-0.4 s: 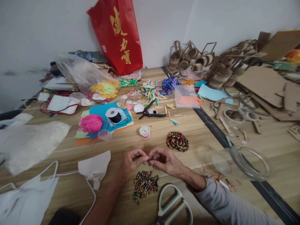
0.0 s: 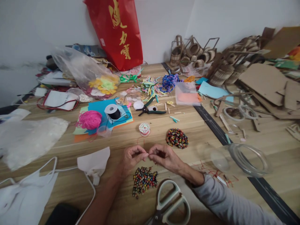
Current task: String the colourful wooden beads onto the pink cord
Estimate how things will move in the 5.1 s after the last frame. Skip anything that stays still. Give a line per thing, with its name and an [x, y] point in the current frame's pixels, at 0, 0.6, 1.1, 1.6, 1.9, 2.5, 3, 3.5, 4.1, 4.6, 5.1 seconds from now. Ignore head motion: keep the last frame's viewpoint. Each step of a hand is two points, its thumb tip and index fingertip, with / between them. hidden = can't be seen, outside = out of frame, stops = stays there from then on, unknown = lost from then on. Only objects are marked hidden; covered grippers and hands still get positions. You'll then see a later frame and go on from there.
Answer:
small wooden bead: hidden hidden hidden hidden hidden hidden hidden hidden [153, 165] [146, 151] [146, 150]
left hand: [148, 155]/[146, 158] [150, 156]/[149, 160] [160, 180]/[160, 175] [159, 173]/[159, 176] [155, 168]/[156, 171] [153, 167]/[155, 169] [153, 168]/[153, 166] [152, 167]/[152, 168] [153, 165]/[152, 167] [144, 152]/[145, 151] [144, 152]/[146, 151]
right hand: [148, 157]/[150, 158] [150, 152]/[152, 155] [152, 149]/[153, 152] [152, 149]/[153, 152] [152, 149]/[153, 152] [152, 150]/[153, 153] [152, 149]/[153, 152] [152, 150]/[153, 152] [151, 150]/[153, 153] [151, 151]/[153, 154] [150, 155]/[151, 158]

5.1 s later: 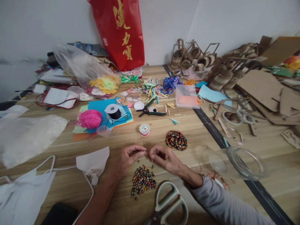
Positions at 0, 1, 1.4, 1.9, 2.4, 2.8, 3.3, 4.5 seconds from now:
left hand: [144, 153]/[146, 152] [145, 154]/[147, 153] [145, 154]/[147, 154] [146, 154]/[147, 154] [146, 156]/[147, 156] [147, 157]/[146, 158] [147, 157]/[144, 160] [149, 157]/[145, 160]
right hand: [150, 156]/[151, 159] [150, 156]/[151, 159] [150, 156]/[150, 159] [150, 155]/[151, 159] [149, 156]/[150, 159] [149, 157]/[150, 159] [149, 155]/[150, 157] [149, 162]/[149, 159]

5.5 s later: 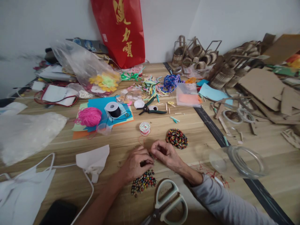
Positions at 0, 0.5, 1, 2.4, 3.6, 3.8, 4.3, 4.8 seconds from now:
yellow wooden bead: hidden hidden hidden [156, 171] [147, 152] stops
left hand: [152, 164]/[153, 165] [150, 162]/[152, 164] [149, 159]/[151, 161] [156, 170]/[155, 172] [147, 153]/[147, 153] stops

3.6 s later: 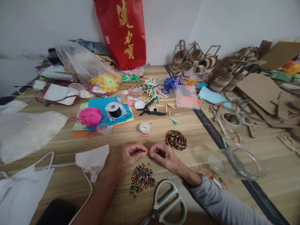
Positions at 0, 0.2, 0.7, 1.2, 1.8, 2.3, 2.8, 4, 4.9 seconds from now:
right hand: [149, 154]/[151, 157] [150, 154]/[151, 157] [150, 154]/[151, 157] [149, 154]/[151, 157] [147, 160]/[150, 154] [148, 156]/[150, 154] [149, 156]/[149, 153] [154, 147]/[155, 149] [152, 148]/[154, 150]

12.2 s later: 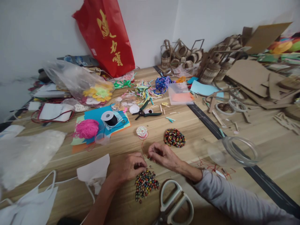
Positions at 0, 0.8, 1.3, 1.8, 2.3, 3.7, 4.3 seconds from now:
red wooden bead: [146, 167] [145, 157] [144, 156] [144, 157] stops
left hand: [145, 168]/[147, 171] [144, 160]/[143, 157] [144, 158]/[144, 156] [144, 159]/[144, 158] [145, 160]/[143, 158] [145, 160]/[146, 161] [144, 159]/[146, 161]
right hand: [148, 154]/[150, 156] [148, 155]/[150, 158] [148, 157]/[149, 159] [148, 156]/[149, 158] [148, 157]/[149, 159] [148, 159]/[148, 162] [148, 160]/[148, 161]

